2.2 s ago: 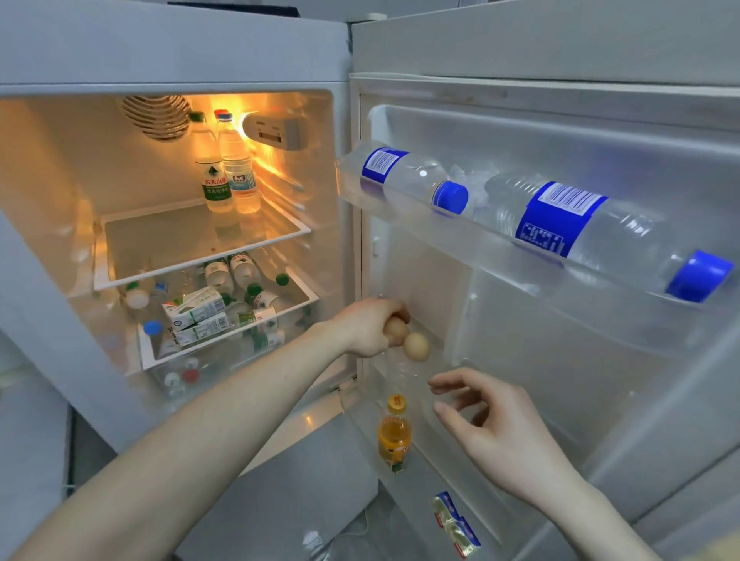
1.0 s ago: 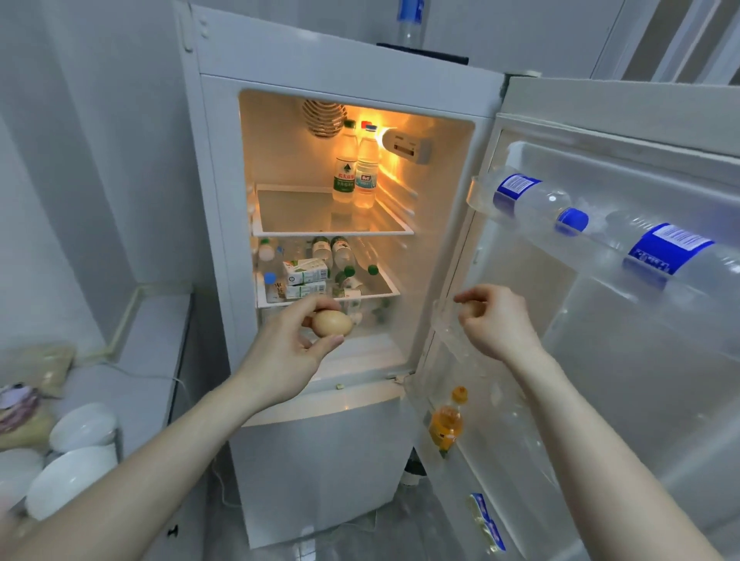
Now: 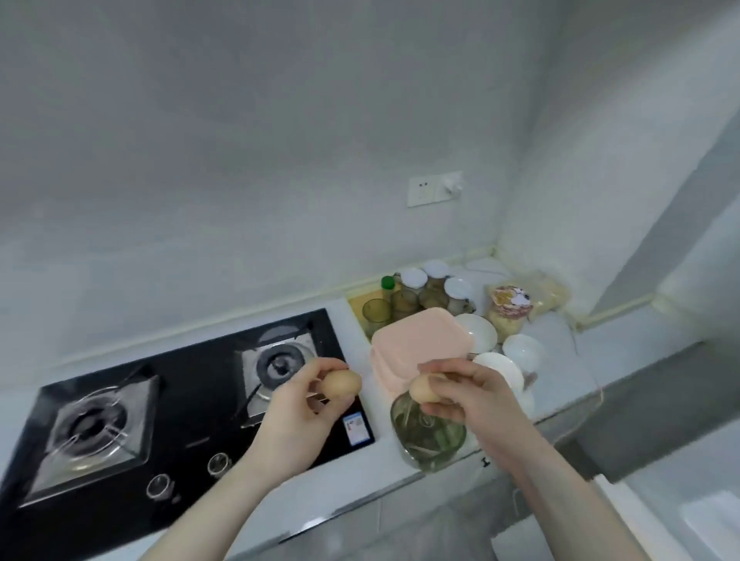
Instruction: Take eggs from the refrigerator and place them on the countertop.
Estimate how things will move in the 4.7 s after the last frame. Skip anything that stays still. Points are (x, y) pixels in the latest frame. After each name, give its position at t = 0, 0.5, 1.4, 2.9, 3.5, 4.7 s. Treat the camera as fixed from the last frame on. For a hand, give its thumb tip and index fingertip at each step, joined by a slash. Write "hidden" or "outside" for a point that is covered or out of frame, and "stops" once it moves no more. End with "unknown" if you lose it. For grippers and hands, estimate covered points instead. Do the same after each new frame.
brown egg: (340, 384) outside outside outside outside outside
brown egg: (428, 389) (138, 498) outside outside outside outside
left hand: (348, 397)/(347, 373) outside outside outside outside outside
right hand: (429, 381)/(422, 372) (135, 508)/(129, 480) outside outside outside outside

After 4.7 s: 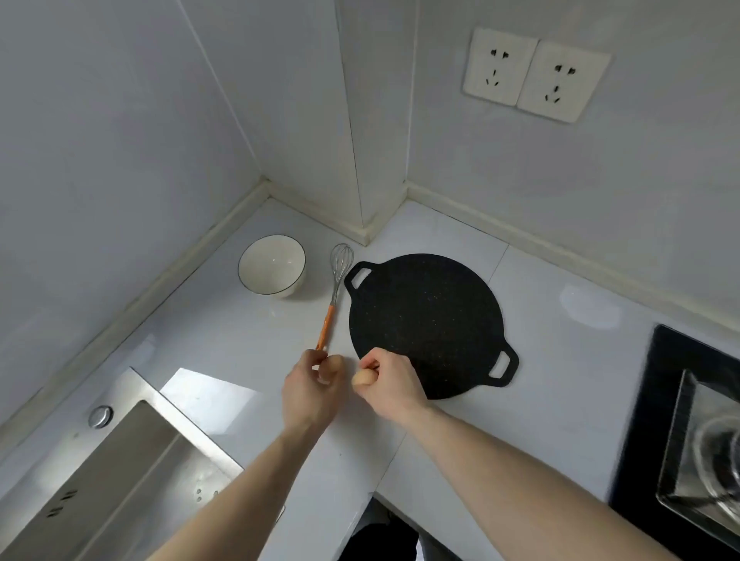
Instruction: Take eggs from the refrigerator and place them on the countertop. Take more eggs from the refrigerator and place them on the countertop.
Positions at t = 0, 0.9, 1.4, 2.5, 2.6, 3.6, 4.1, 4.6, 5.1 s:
brown egg: (364, 378) (349, 359) stops
left hand: (341, 363)/(329, 357) (321, 370)/(315, 357) (319, 392)/(312, 364) unknown
right hand: (363, 376)/(361, 367) (347, 365)/(350, 335) (374, 389)/(375, 350) unknown

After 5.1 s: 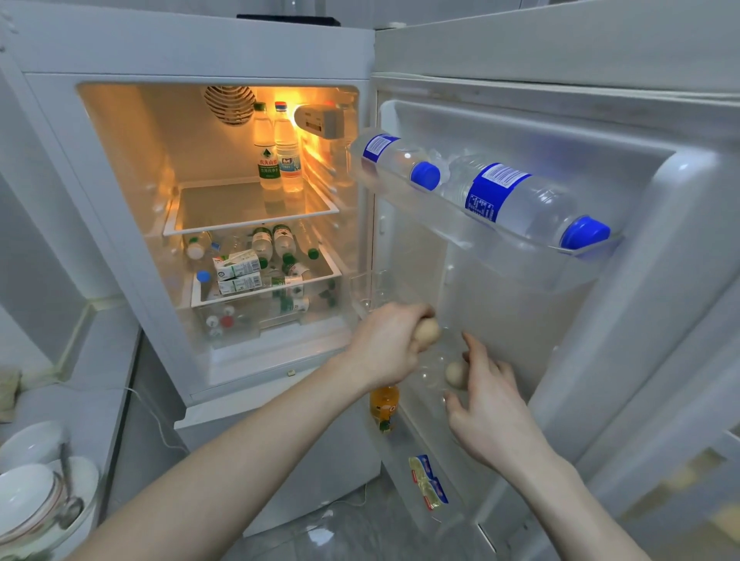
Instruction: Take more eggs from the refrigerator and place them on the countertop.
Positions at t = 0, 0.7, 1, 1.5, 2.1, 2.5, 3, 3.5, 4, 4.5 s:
light brown egg: (425, 332) (327, 367) (301, 390) (224, 429) outside hidden hidden hidden hidden hidden
pale cream egg: (457, 374) (409, 380) (384, 383) (335, 389) outside hidden hidden hidden hidden hidden
left hand: (425, 342)/(432, 313) (330, 384)/(333, 351) (305, 405)/(304, 369) (233, 451)/(221, 411) outside unknown
right hand: (453, 393)/(464, 333) (462, 379)/(450, 375) (451, 396)/(446, 377) (327, 400)/(316, 376) outside unknown

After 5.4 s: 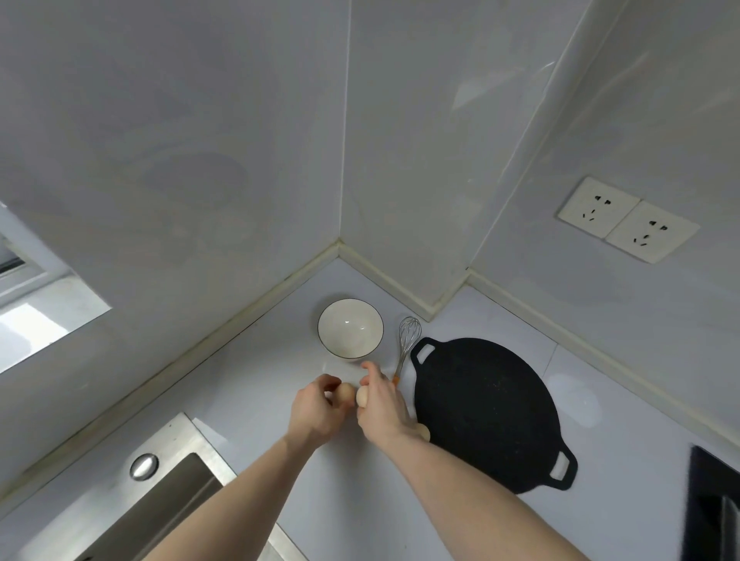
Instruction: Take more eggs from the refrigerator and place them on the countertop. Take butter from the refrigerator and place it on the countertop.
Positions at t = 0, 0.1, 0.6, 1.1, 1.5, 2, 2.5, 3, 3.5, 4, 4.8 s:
left hand: (349, 395)/(341, 385) (350, 398)/(340, 385) (350, 403)/(335, 384) (339, 475)/(349, 448) outside outside unknown
right hand: (368, 406)/(365, 363) (368, 405)/(366, 364) (372, 408)/(367, 374) (431, 506)/(432, 456) outside unknown

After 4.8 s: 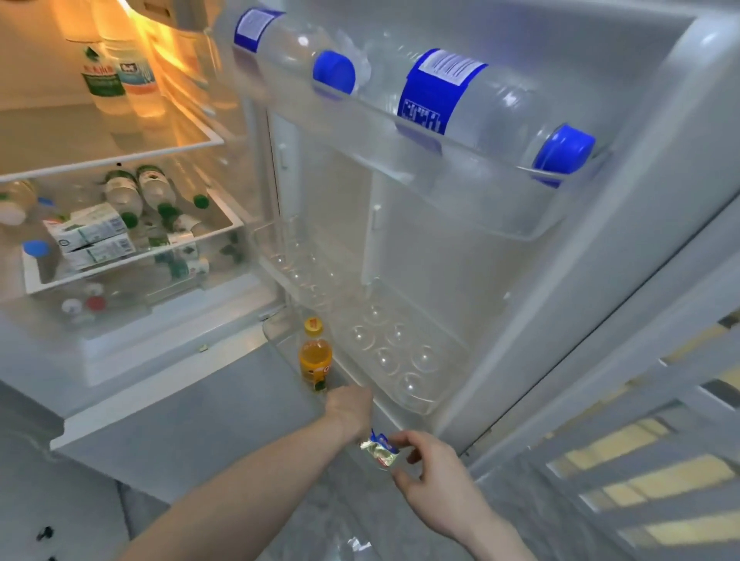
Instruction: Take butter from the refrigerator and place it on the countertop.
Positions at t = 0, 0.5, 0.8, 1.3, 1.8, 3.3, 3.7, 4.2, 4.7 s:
blue and gold butter packet: (338, 416) (314, 412) (259, 453) (209, 476) (198, 553) hidden hidden hidden hidden
blue and gold butter packet: (383, 452) (370, 453) (373, 459) (339, 416) (285, 484) hidden hidden hidden hidden
left hand: (354, 426)/(358, 405) (304, 411)/(294, 417) (246, 449)/(236, 458) (194, 478)/(181, 493) outside unknown
right hand: (393, 473)/(384, 451) (370, 446)/(358, 422) (372, 454)/(368, 443) (329, 420)/(331, 420) (294, 475)/(290, 467) unknown

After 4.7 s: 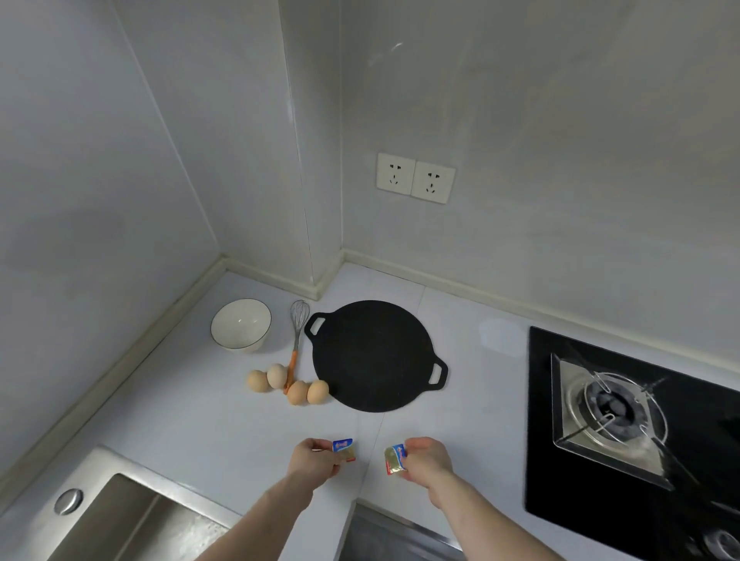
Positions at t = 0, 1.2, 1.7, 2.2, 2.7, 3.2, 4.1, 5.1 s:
blue and gold butter packet: (395, 459) outside hidden hidden hidden hidden hidden hidden
left hand: (338, 462)/(332, 454) outside unknown
right hand: (407, 462)/(404, 446) outside unknown

